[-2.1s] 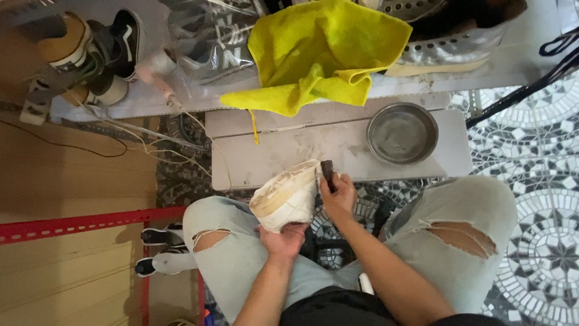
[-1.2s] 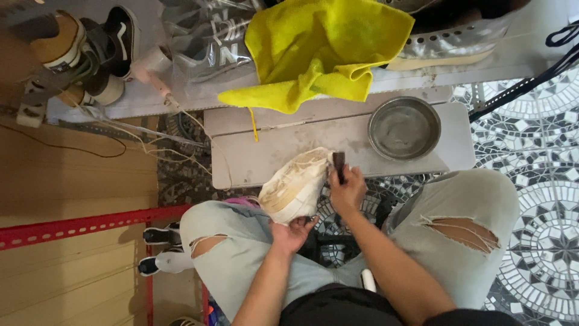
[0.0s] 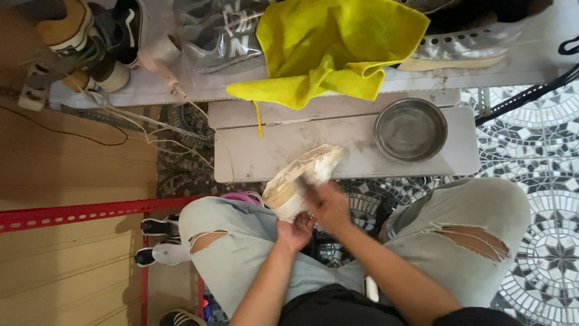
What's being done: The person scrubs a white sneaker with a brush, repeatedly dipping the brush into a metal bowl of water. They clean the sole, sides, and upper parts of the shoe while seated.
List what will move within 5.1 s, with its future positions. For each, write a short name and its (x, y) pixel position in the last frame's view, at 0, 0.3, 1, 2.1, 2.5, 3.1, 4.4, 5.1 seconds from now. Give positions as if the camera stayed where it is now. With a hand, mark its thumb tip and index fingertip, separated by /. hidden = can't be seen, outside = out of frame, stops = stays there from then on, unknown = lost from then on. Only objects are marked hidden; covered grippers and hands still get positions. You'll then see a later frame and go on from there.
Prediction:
white sneaker: (299, 181) (300, 181) (297, 184) (295, 164) (297, 173) (292, 171) (292, 172) (297, 178)
dark-handled scrub brush: (308, 188) (301, 195) (323, 172) (404, 139) (414, 133) (408, 136) (353, 148) (346, 159)
left hand: (288, 202)/(295, 206) (290, 205)/(297, 208) (275, 204)/(293, 197) (284, 166)/(282, 163) (304, 165)/(305, 178) (305, 169)/(301, 188) (298, 161)/(304, 176) (301, 169)/(309, 181)
right hand: (308, 194)/(315, 198) (301, 200)/(310, 199) (319, 176)/(325, 180) (412, 139)/(414, 145) (421, 136)/(424, 140) (412, 137)/(418, 140) (350, 151)/(360, 148) (341, 164)/(356, 157)

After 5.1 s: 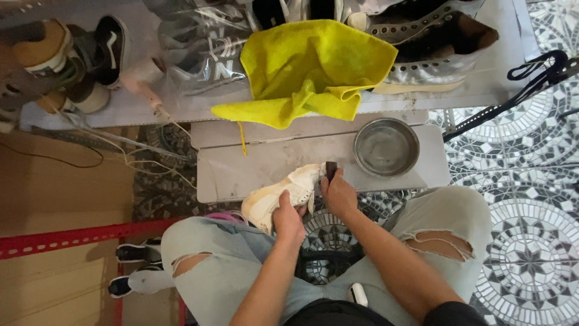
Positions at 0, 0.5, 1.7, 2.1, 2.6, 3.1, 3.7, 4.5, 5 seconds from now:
dark-handled scrub brush: (329, 174) (321, 176) (308, 176) (296, 189) (308, 181) (310, 180) (305, 182) (313, 178) (314, 180)
left hand: (286, 186)/(295, 197) (276, 192)/(283, 200) (280, 190)/(292, 215) (277, 193)/(287, 209) (272, 194)/(282, 204) (274, 196)/(289, 206) (306, 212)/(294, 192) (309, 208)/(293, 185) (297, 203)/(282, 189)
right hand: (325, 179)/(338, 172) (319, 181)/(330, 175) (310, 179)/(315, 174) (297, 197)/(301, 189) (308, 189)/(312, 184) (308, 184)/(316, 178) (306, 189)/(309, 183) (313, 183)/(320, 174) (312, 184)/(322, 176)

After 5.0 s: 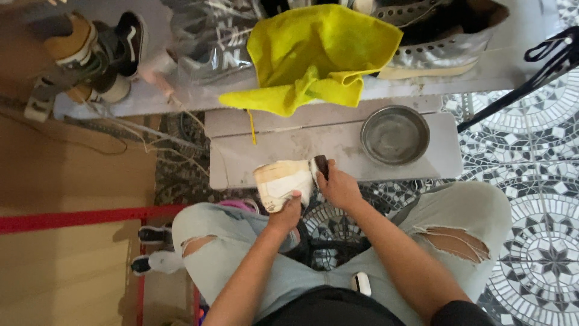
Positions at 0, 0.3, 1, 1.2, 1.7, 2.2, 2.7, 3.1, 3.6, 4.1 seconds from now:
white sneaker: (284, 183) (271, 171) (268, 148) (269, 151) (286, 162) (289, 163) (296, 166) (307, 168) (301, 174) (298, 181)
dark-handled scrub brush: (320, 168) (366, 144) (381, 145) (377, 147) (370, 147) (363, 146) (342, 154) (313, 172) (315, 168) (327, 158)
left hand: (303, 190)/(289, 177) (261, 191)/(252, 181) (218, 163)/(245, 150) (221, 166)/(248, 151) (240, 173)/(266, 165) (245, 173)/(273, 165) (281, 162)/(301, 180) (295, 166)/(312, 182) (300, 181)/(307, 193) (312, 183)/(307, 170)
right hand: (318, 173)/(329, 165) (366, 161)/(360, 147) (372, 153)/(387, 148) (375, 152)/(387, 148) (370, 152)/(381, 149) (363, 150)/(374, 145) (337, 159)/(352, 151) (311, 180)/(321, 168) (313, 177)/(323, 165) (324, 164)/(327, 161)

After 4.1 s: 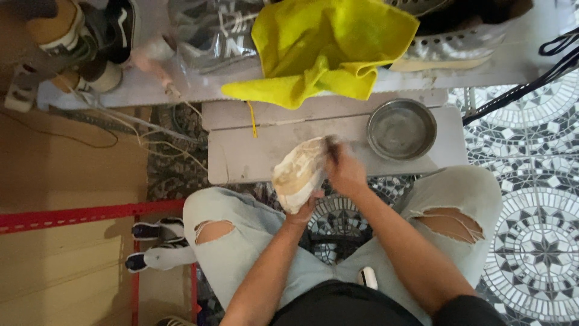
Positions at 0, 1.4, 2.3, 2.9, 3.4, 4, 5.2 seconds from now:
white sneaker: (299, 173) (306, 185) (309, 184) (309, 186) stops
dark-handled scrub brush: (331, 150) (317, 163) (317, 176) (323, 168) (318, 168) (322, 173) (326, 161)
left hand: (314, 176)/(310, 162) (302, 178)/(300, 165) (299, 180)/(298, 168) (300, 181)/(301, 171) (305, 179)/(306, 171) (302, 180)/(305, 174) (303, 188)/(309, 186)
right hand: (329, 156)/(331, 153) (318, 166)/(318, 162) (317, 183)/(318, 176) (321, 175)/(326, 167) (317, 174)/(323, 164) (318, 173)/(321, 177) (323, 166)/(333, 167)

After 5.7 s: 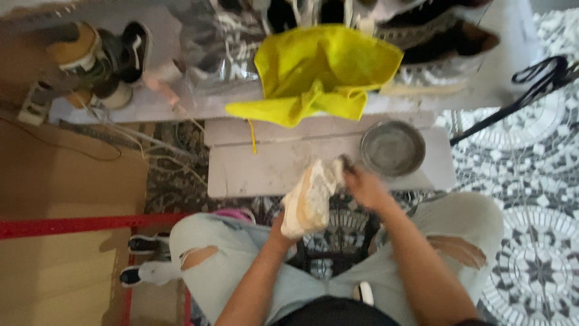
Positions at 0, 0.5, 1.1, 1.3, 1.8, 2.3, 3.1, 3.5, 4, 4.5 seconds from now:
white sneaker: (308, 199) (289, 185) (288, 192) (286, 192) (284, 196) (290, 198) (288, 201) (288, 202) (292, 203) (282, 199)
dark-handled scrub brush: (345, 168) (400, 148) (333, 171) (316, 179) (319, 178) (327, 176) (321, 180) (313, 180) (323, 180) (300, 190)
left hand: (298, 209)/(304, 209) (294, 204)/(295, 198) (294, 214)/(283, 194) (294, 214)/(284, 194) (294, 216)/(286, 196) (296, 215)/(288, 196) (296, 213)/(292, 195) stops
right hand: (347, 170)/(348, 176) (396, 152)/(408, 154) (332, 175)/(337, 178) (315, 185)/(319, 181) (317, 184)/(320, 183) (326, 181)/(331, 182) (317, 183)/(325, 187) (314, 186)/(318, 185) (321, 181)/(326, 182) (303, 197)/(305, 188)

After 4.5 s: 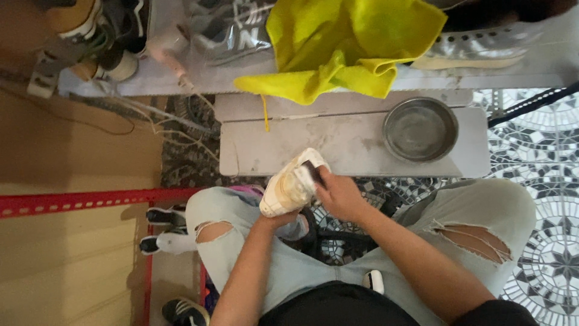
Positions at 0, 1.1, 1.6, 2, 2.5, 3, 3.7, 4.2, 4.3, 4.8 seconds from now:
white sneaker: (293, 184) (296, 188) (295, 186) (304, 183) (306, 188) (308, 189) (317, 185) (315, 186) (317, 183) (305, 167)
dark-handled scrub brush: (313, 175) (320, 179) (333, 181) (342, 170) (331, 180) (334, 189) (351, 172) (349, 177) (351, 166) (405, 160)
left hand: (305, 197)/(307, 182) (307, 194)/(315, 179) (306, 190)/(317, 177) (319, 197)/(333, 180) (320, 199)/(331, 180) (323, 199)/(330, 174) (326, 198)/(327, 171) (328, 196)/(323, 169) (325, 197)/(319, 169) (320, 182)/(313, 171)
right hand: (316, 182)/(318, 172) (324, 187)/(328, 178) (332, 189)/(336, 180) (339, 176)/(345, 168) (336, 188)/(336, 178) (338, 199)/(339, 186) (348, 180)/(356, 167) (348, 185)/(357, 171) (352, 174)/(353, 169) (411, 166)/(410, 161)

